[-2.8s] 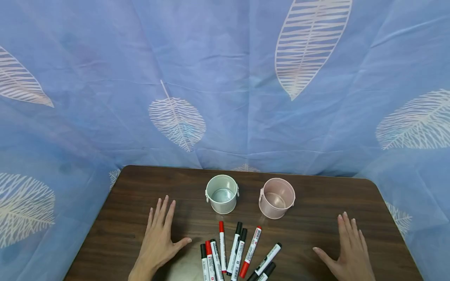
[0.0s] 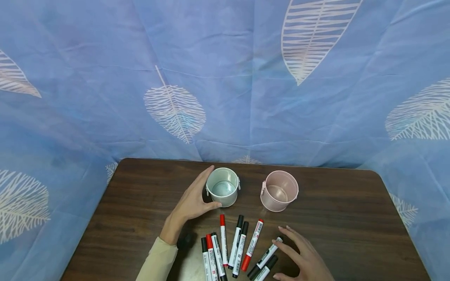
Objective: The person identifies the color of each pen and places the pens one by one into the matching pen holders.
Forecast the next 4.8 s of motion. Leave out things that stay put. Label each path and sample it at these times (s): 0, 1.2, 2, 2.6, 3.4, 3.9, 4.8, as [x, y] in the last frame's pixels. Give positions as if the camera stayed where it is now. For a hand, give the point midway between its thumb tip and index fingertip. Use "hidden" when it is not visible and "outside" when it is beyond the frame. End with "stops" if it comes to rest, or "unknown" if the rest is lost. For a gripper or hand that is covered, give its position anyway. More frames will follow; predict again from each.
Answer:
black-capped white marker: [265, 270] [256, 276] [266, 252] [276, 222] [286, 199] [279, 188] [248, 174]
right hand: [278, 258] [276, 272] [288, 254] [298, 226] [310, 203] [301, 191] [269, 177]

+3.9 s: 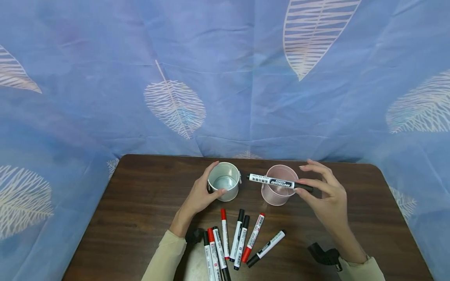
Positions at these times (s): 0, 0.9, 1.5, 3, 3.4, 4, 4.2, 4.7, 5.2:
black-capped white marker: [279, 183] [249, 169] [240, 172] [228, 181] stops
right hand: [301, 185] [269, 171] [256, 172] [239, 173] [248, 179] [259, 192] [262, 198] [267, 204] [273, 217]

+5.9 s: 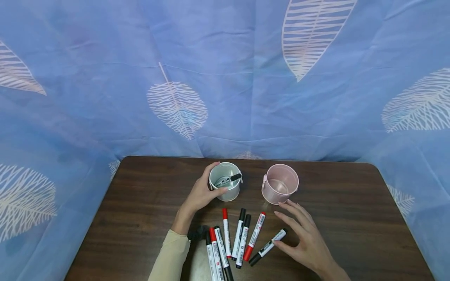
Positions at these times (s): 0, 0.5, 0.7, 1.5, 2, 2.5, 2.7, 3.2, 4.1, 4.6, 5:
black-capped white marker: [268, 247] [268, 247] [268, 247] [268, 247] [267, 247] [270, 249] [271, 249] [275, 235] [272, 210] [268, 194] [258, 183]
right hand: [279, 228] [278, 230] [278, 231] [279, 233] [280, 241] [282, 244] [284, 246] [291, 234] [289, 210] [284, 194] [276, 184]

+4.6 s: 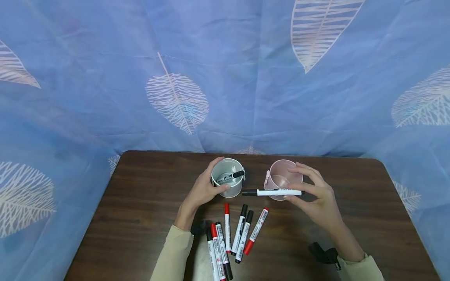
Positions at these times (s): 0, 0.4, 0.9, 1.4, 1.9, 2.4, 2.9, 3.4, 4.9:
black-capped white marker: [273, 193] [262, 180] [255, 173] [249, 167] [243, 166] [238, 168] [232, 175] stops
right hand: [289, 192] [280, 181] [272, 173] [265, 167] [257, 166] [251, 167] [246, 169] [246, 171] [261, 200]

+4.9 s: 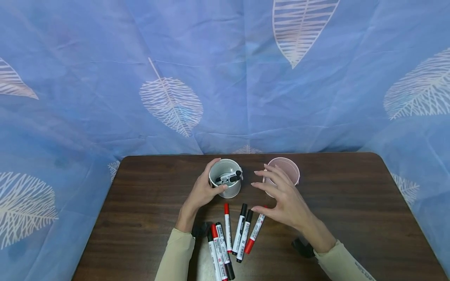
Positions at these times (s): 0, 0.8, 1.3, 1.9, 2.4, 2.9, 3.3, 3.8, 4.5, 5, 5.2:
black-capped white marker: [245, 236] [245, 236] [245, 236] [245, 236] [245, 236] [244, 236] [244, 236] [243, 235] [245, 228] [243, 216] [242, 215]
right hand: [257, 198] [254, 212] [253, 219] [253, 219] [253, 221] [252, 225] [251, 224] [254, 225] [258, 221] [258, 213] [259, 212]

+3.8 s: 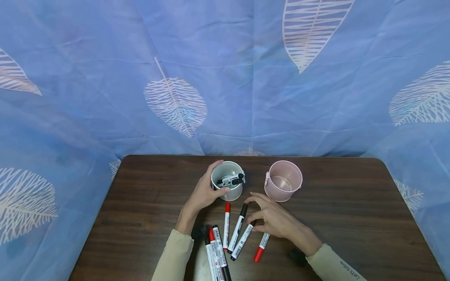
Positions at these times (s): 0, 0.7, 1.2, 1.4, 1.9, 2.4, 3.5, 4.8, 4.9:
black-capped white marker: [244, 238] [246, 232] [245, 220] [245, 218] [251, 198] [253, 193] [250, 171] [234, 172] [232, 172]
right hand: [255, 229] [259, 225] [260, 217] [262, 216] [268, 199] [271, 191] [267, 173] [242, 168] [240, 169]

